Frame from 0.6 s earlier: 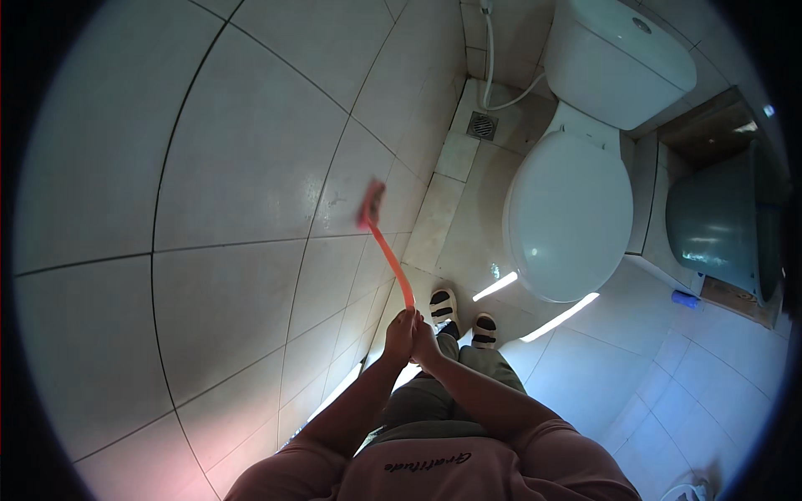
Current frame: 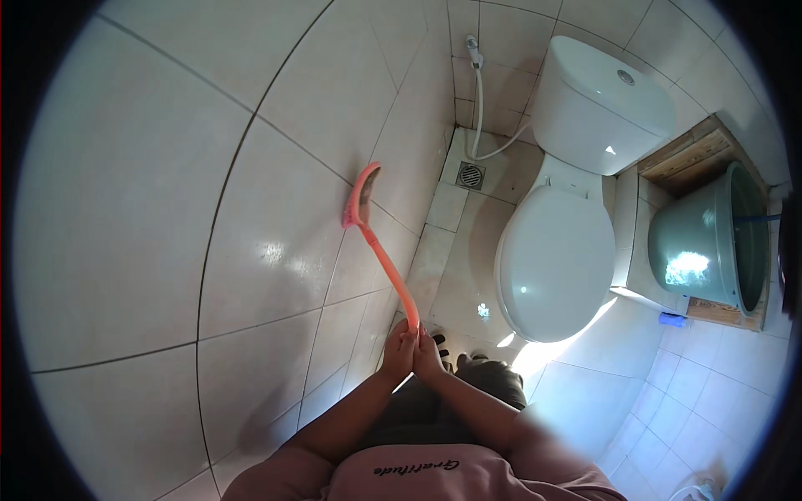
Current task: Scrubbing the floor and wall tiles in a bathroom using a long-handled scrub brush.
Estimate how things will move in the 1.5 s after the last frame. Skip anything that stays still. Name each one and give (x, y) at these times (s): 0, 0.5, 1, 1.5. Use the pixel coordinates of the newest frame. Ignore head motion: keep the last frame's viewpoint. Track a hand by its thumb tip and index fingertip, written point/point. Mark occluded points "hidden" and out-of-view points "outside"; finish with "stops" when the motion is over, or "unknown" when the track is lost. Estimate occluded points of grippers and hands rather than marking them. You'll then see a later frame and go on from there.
orange long-handled scrub brush: (376, 247) (376, 209) (392, 144) (421, 117)
left hand: (412, 328)/(421, 333) (417, 288)/(426, 293) (369, 195)/(348, 159) (176, 44)/outside
right hand: (408, 334)/(403, 336) (414, 295)/(410, 291) (432, 226)/(426, 252) (444, 183)/(436, 211)

